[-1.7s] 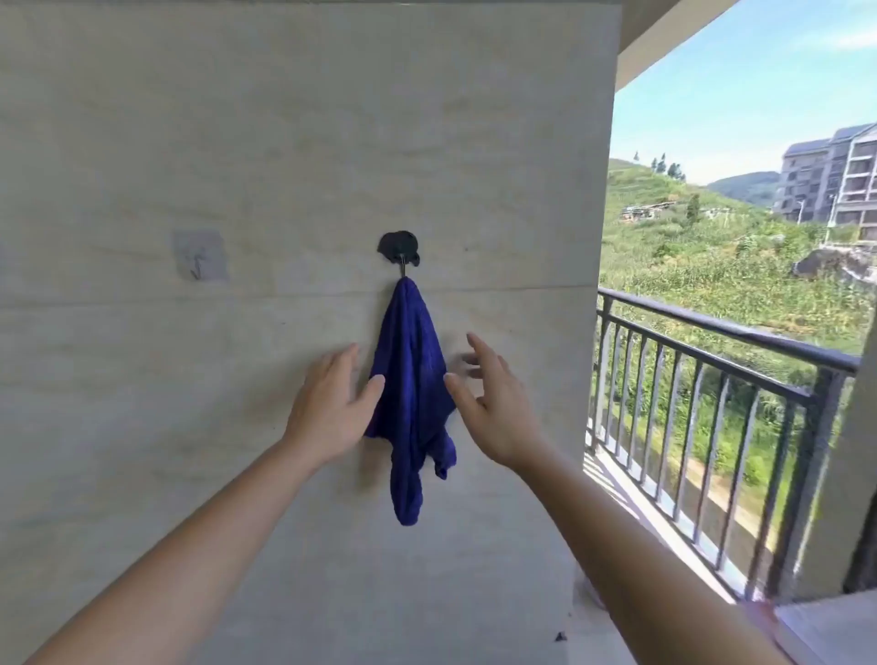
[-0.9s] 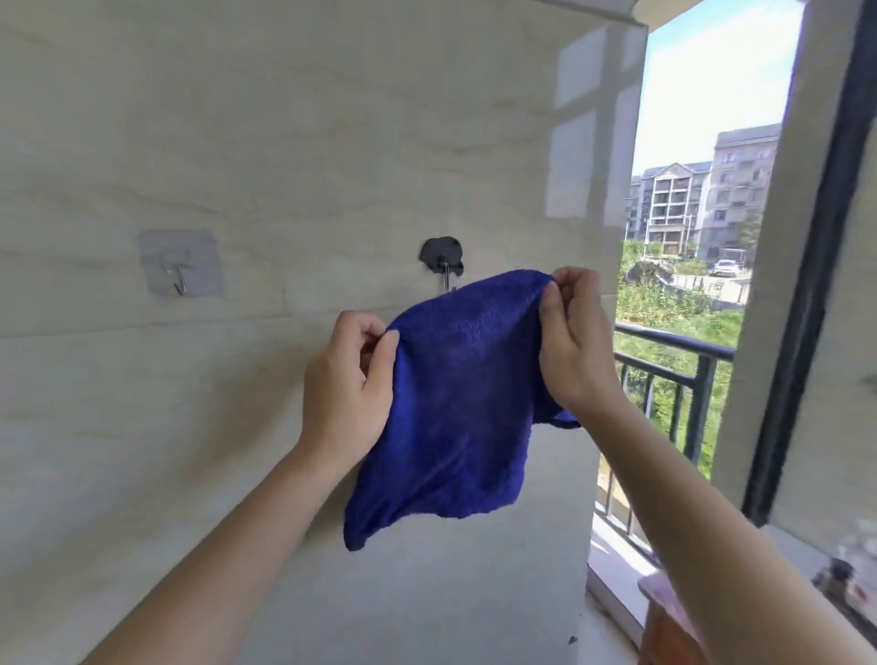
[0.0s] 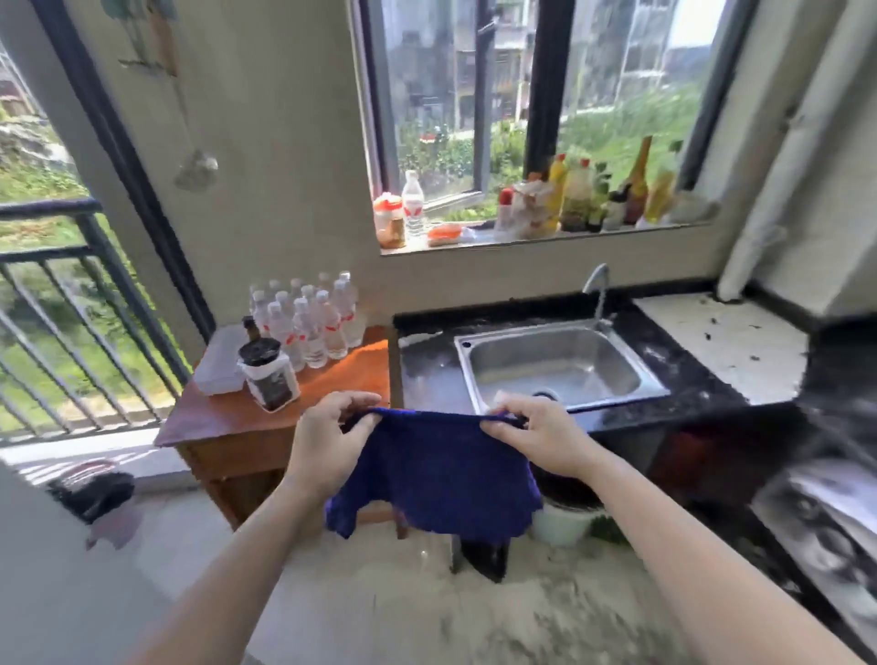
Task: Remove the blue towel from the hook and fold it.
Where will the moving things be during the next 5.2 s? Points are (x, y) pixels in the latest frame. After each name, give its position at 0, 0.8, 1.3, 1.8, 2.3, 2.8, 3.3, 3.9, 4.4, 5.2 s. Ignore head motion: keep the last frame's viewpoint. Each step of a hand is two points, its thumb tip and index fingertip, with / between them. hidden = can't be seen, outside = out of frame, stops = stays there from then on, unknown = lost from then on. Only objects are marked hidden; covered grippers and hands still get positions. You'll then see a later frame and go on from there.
blue towel: (436, 473) outside outside outside outside outside outside outside outside outside
left hand: (373, 419)/(381, 401) outside outside outside outside outside outside outside outside outside
right hand: (485, 426)/(482, 433) outside outside outside outside outside outside outside outside outside

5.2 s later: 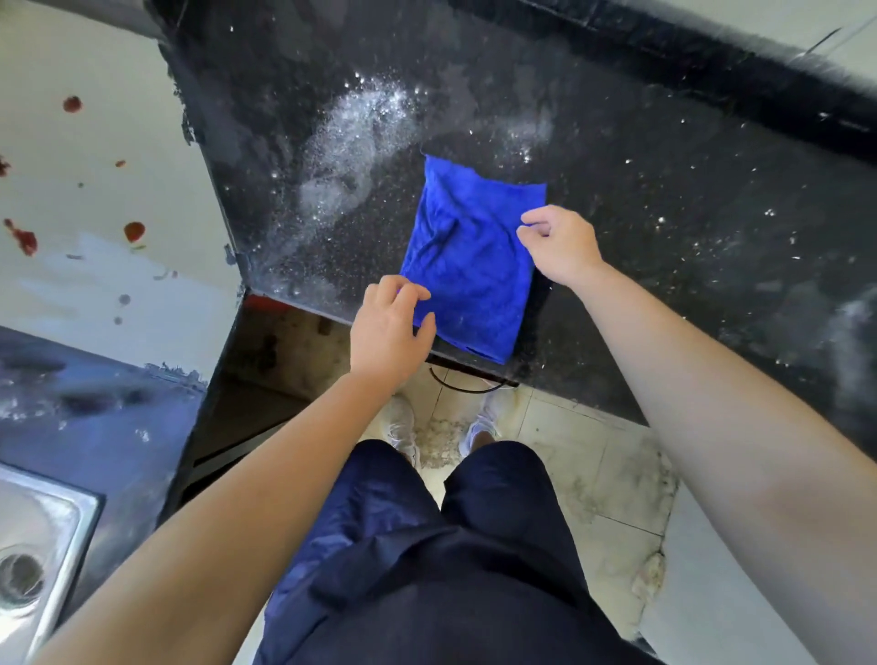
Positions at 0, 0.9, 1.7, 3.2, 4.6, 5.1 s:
blue towel: (470, 258) (463, 254) (468, 261) (470, 248) (504, 249) (471, 252)
left hand: (427, 314)/(423, 299) (436, 324)/(425, 303) (406, 327)/(408, 298) (403, 298)/(409, 291) (453, 277)/(448, 234) (392, 276)/(390, 231)
right hand: (525, 231)/(522, 221) (471, 239)/(472, 195) (491, 373)/(489, 352) (529, 315)/(521, 304) (564, 239)/(561, 238) (483, 254)/(498, 239)

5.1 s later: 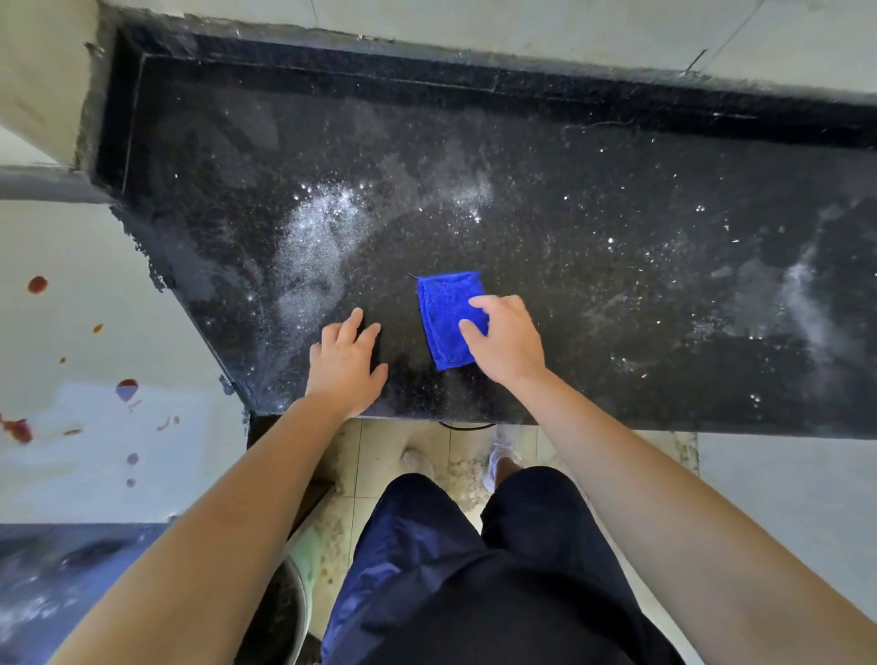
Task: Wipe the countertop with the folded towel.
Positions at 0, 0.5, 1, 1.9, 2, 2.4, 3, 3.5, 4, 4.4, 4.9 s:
blue towel: (452, 319) (468, 330) (789, 408) outside outside outside outside outside outside outside outside
left hand: (385, 362)/(372, 319) (384, 364)/(376, 325) (688, 352)/(698, 290) outside outside outside outside/(869, 308) (873, 294)/(861, 265) (868, 294)/(860, 265) (870, 293)/(862, 263) outside/(871, 262)
right hand: (464, 320)/(473, 301) (468, 324)/(471, 317) (809, 397)/(798, 394) outside outside outside outside outside outside outside outside

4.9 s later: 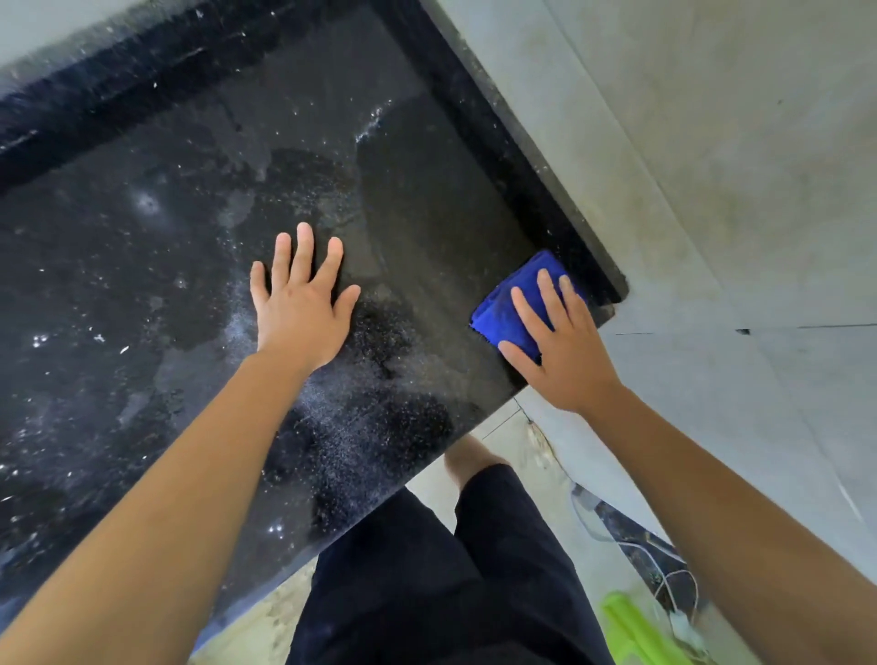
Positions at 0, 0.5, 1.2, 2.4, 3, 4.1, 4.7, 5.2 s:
blue towel: (529, 308) (489, 250) (347, 35) (324, 17) (291, 38) (361, 186) (338, 248) (337, 305)
left hand: (349, 284)/(330, 241) (350, 284)/(331, 238) (258, 216)/(197, 165) (251, 207)/(189, 159) (251, 210)/(191, 162) (222, 280)/(175, 239) (203, 335)/(162, 291) (202, 337)/(160, 292)
right hand: (509, 342)/(522, 298) (464, 286)/(483, 239) (324, 76)/(340, 22) (280, 33)/outside (266, 70)/(282, 24) (344, 227)/(346, 176) (333, 296)/(324, 244) (331, 351)/(324, 303)

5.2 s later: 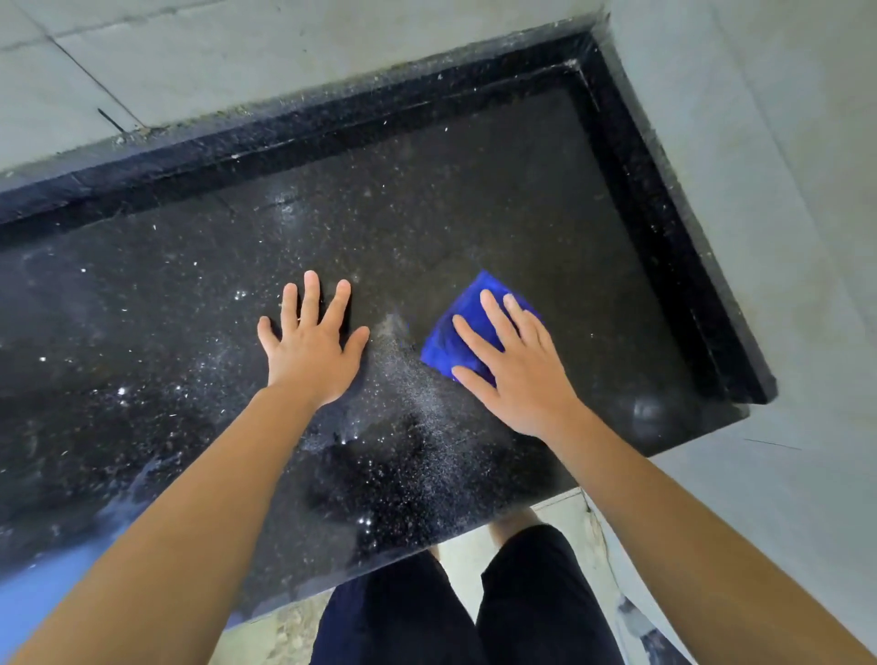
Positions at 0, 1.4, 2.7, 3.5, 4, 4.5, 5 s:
blue towel: (478, 330) (482, 476) (496, 370) (414, 306) (422, 404) (343, 263) (497, 191)
left hand: (361, 326)/(341, 281) (380, 562)/(339, 526) (274, 526)/(249, 479) (254, 528)/(239, 475) (260, 525)/(244, 479) (250, 491)/(240, 469) (342, 295)/(308, 251)
right hand: (463, 371)/(466, 325) (480, 526)/(463, 468) (456, 396)/(489, 348) (380, 333)/(411, 288) (404, 449)/(413, 393) (316, 304)/(333, 254) (484, 219)/(493, 175)

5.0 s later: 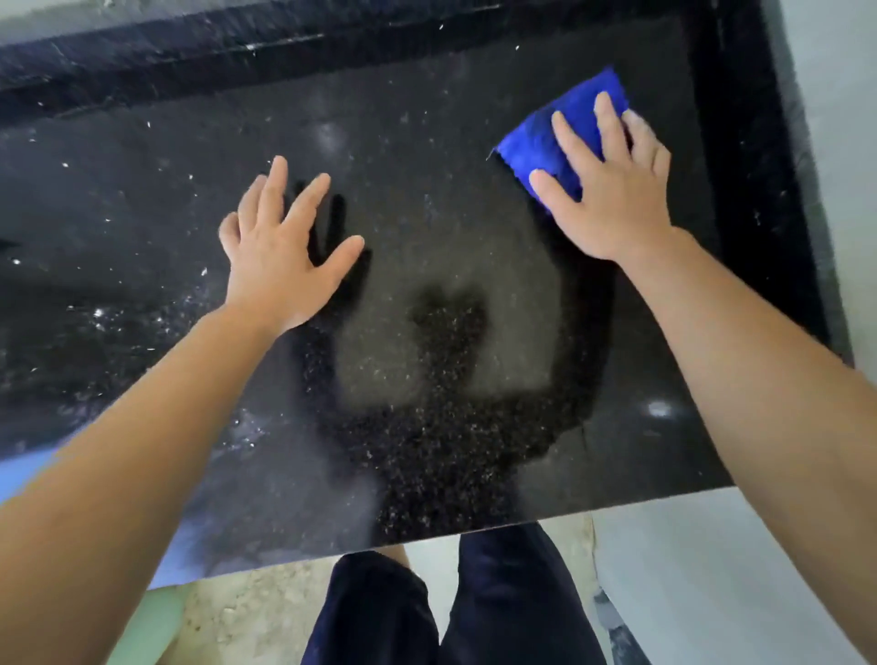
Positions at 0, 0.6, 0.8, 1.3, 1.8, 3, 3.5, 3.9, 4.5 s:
blue towel: (566, 140) (481, 108) (632, 31) (568, 72) (450, 66) (297, 59) (503, 68) (243, 71) (381, 160)
left hand: (355, 242)/(322, 181) (376, 241)/(343, 190) (376, 240)/(342, 189) (374, 241)/(342, 186) (373, 240)/(342, 185) (142, 248)/(124, 201) stops
right hand: (542, 173)/(564, 117) (474, 150)/(490, 97) (589, 40)/(644, 3) (552, 109)/(574, 57) (424, 110)/(455, 59) (249, 82)/(308, 56) (463, 90)/(523, 60) (220, 107)/(243, 51) (358, 202)/(387, 156)

